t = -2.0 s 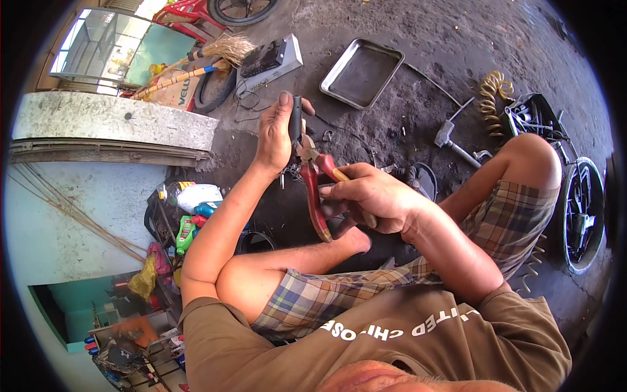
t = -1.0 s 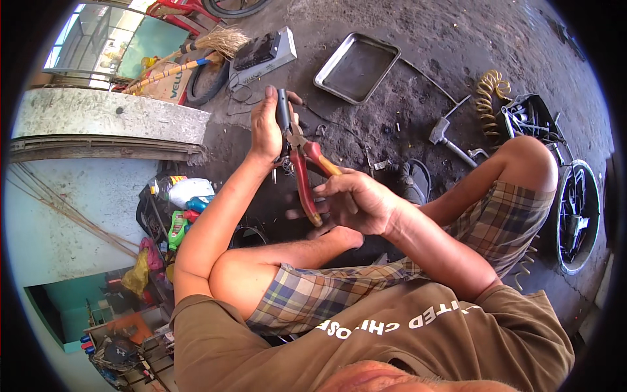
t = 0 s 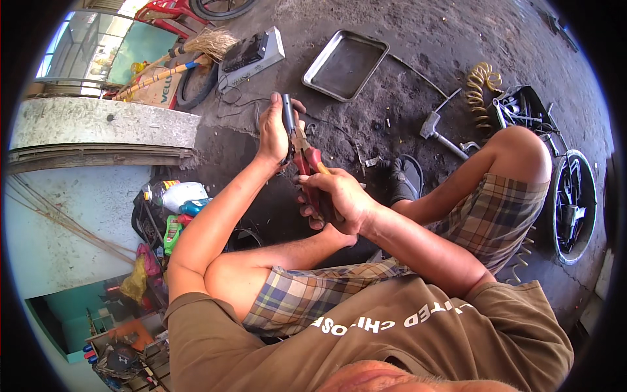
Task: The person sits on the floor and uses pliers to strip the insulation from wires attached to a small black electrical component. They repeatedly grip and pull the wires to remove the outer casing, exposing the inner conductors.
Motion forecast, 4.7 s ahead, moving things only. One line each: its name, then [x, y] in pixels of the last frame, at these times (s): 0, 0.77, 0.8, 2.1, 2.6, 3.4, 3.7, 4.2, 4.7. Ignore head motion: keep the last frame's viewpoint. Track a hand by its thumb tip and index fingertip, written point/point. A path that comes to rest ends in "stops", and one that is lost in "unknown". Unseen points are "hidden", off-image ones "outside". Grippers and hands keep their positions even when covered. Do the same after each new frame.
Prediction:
red and yellow cutting pliers: [310, 167] [303, 171] [302, 171] [333, 145] [335, 144] [328, 146] [310, 173] [308, 177] [311, 185]
black cylindrical electrical component with wires: [288, 124] [276, 131] [275, 131] [272, 126] [282, 133] [269, 129] [280, 138] [282, 142] [292, 151]
left hand: [272, 93]/[301, 111] [264, 89]/[299, 106] [264, 90]/[300, 106] [247, 91]/[279, 101] [265, 105]/[286, 113] [250, 89]/[283, 95] [278, 94]/[307, 110] [294, 103]/[313, 124] [310, 121]/[320, 140]
right hand: [303, 178]/[299, 182] [308, 186]/[300, 187] [309, 187]/[299, 187] [313, 160]/[316, 154] [309, 165]/[311, 163] [321, 154]/[333, 146] [307, 183]/[312, 192] [307, 185]/[314, 194] [310, 182]/[305, 195]

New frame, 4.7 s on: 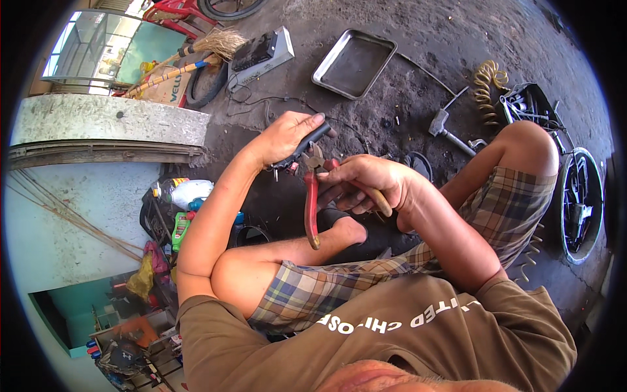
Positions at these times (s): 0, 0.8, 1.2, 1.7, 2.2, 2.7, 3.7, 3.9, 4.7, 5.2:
red and yellow cutting pliers: [322, 177] [314, 174] [319, 169] [325, 182] [326, 185] [327, 181] [318, 151] [327, 147] [328, 131] [333, 155]
black cylindrical electrical component with wires: [303, 145] [299, 136] [303, 132] [307, 155] [312, 157] [307, 143] [288, 124] [291, 128] [296, 122] [310, 123]
left hand: [321, 115]/[331, 134] [314, 105]/[331, 128] [310, 97]/[337, 120] [329, 127]/[338, 146] [334, 133]/[338, 151] [323, 111]/[338, 131] [286, 92]/[312, 91] [293, 100]/[315, 99] [294, 93]/[315, 95] [312, 94]/[332, 96]
right hand: [321, 174]/[316, 187] [315, 170]/[301, 175] [314, 175]/[306, 177] [320, 192]/[320, 195] [319, 195]/[320, 199] [313, 186]/[328, 200] [317, 177]/[327, 171] [327, 167]/[330, 150] [336, 151]/[342, 142] [355, 183]/[334, 167]

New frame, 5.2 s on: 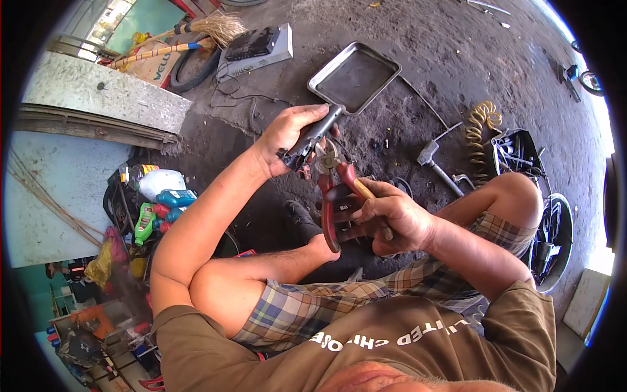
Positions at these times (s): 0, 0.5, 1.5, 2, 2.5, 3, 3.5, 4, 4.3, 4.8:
red and yellow cutting pliers: [336, 179] [343, 181] [348, 182] [351, 184] [347, 183] [344, 183] [347, 191] [350, 201] stops
black cylindrical electrical component with wires: [312, 137] [318, 135] [323, 145] [328, 145] [326, 136] [318, 138] [319, 147] [321, 167] [323, 167] [331, 166]
left hand: [321, 107]/[340, 113] [328, 105]/[345, 103] [333, 122]/[348, 126] [339, 118]/[355, 119] [333, 106]/[355, 108] [325, 104]/[347, 107] [333, 118]/[353, 124] [353, 148]/[366, 153] [352, 149]/[364, 154] [358, 152]/[371, 154]
right hand: [357, 212]/[332, 190] [364, 206]/[343, 195] [359, 205]/[347, 198] [344, 200]/[343, 207] [341, 199]/[341, 206] [339, 202]/[340, 201] [349, 211]/[346, 208] [350, 219]/[347, 214] [342, 218]/[347, 217] [329, 222]/[339, 226]

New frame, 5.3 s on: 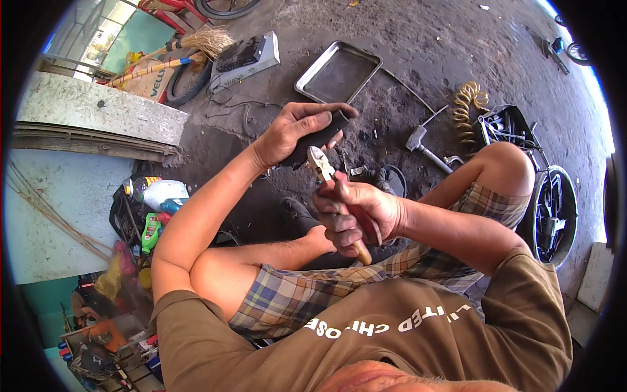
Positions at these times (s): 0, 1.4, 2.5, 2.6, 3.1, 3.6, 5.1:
red and yellow cutting pliers: [337, 188] [339, 159] [352, 158] [355, 156] [349, 155] [328, 170] [334, 167]
black cylindrical electrical component with wires: [316, 138] [292, 125] [281, 116] [280, 116] [277, 113] [282, 115] [317, 132]
left hand: [330, 115]/[352, 113] [276, 96]/[299, 88] [261, 94]/[281, 73] [261, 92]/[281, 71] [260, 84]/[281, 70] [266, 80]/[299, 79] [319, 98]/[337, 106]
right hand: [341, 176]/[340, 208] [322, 179]/[322, 172] [332, 176]/[325, 167] [333, 173]/[327, 167] [334, 163]/[349, 175] [323, 180]/[335, 199] [326, 172]/[333, 188]

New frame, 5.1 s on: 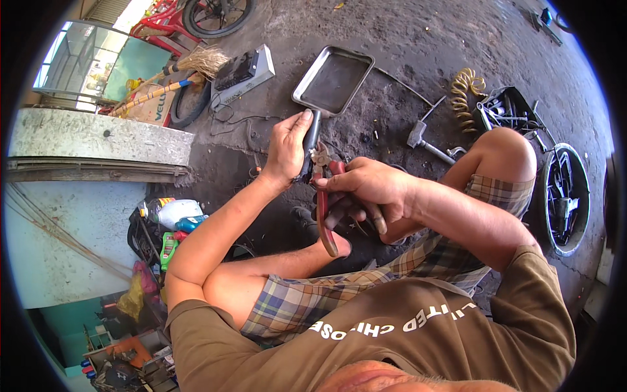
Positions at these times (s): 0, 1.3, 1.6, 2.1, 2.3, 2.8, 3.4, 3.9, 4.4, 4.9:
red and yellow cutting pliers: [327, 176] [324, 174] [326, 176] [329, 171] [331, 169] [326, 187] [329, 181] [320, 188] [324, 185] [329, 180]
black cylindrical electrical component with wires: [310, 143] [303, 143] [305, 144] [306, 137] [305, 134] [289, 161] [287, 155] [291, 162] [302, 157] [311, 151]
left hand: [307, 111]/[326, 115] [292, 114]/[312, 108] [293, 116]/[314, 110] [293, 113]/[310, 102] [294, 109]/[316, 100] [304, 133]/[326, 128] [297, 127]/[316, 148] [305, 136]/[315, 155] [312, 134]/[319, 152] [315, 127]/[332, 141]
right hand: [320, 182]/[329, 197] [327, 197]/[326, 193] [321, 196]/[324, 192] [325, 194]/[328, 190] [328, 193]/[332, 190] [334, 210]/[333, 206] [336, 201]/[335, 199] [335, 211]/[329, 202] [327, 193]/[325, 202] [323, 191]/[328, 197]

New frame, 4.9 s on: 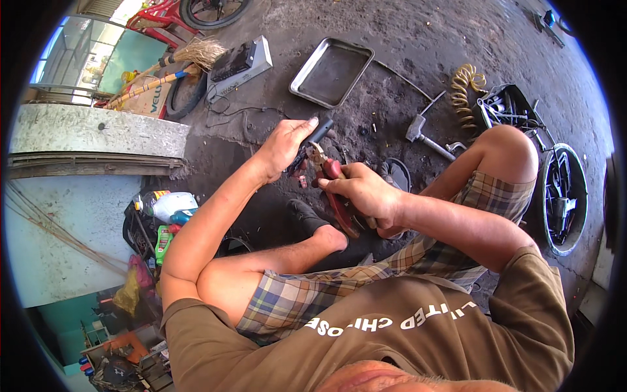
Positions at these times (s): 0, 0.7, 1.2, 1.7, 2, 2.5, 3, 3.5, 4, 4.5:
red and yellow cutting pliers: [328, 173] [317, 177] [337, 174] [336, 159] [333, 146] [334, 160] [346, 149] [331, 147] [341, 142] [334, 153]
black cylindrical electrical component with wires: [310, 143] [299, 133] [300, 131] [294, 143] [294, 140] [296, 155] [274, 130] [286, 133] [287, 126] [291, 124]
left hand: [314, 118]/[331, 133] [298, 110]/[326, 122] [299, 101]/[330, 118] [295, 115]/[315, 127] [292, 113]/[309, 127] [302, 113]/[326, 132] [267, 103]/[286, 110] [271, 110]/[291, 116] [270, 101]/[295, 102] [274, 102]/[298, 100]
right hand: [321, 184]/[327, 190] [317, 188]/[310, 194] [354, 146]/[327, 186] [330, 166]/[337, 163] [335, 157]/[336, 142] [338, 166]/[323, 172] [332, 167]/[332, 162] [313, 171]/[312, 162] [321, 166]/[318, 156] [318, 170]/[317, 169]

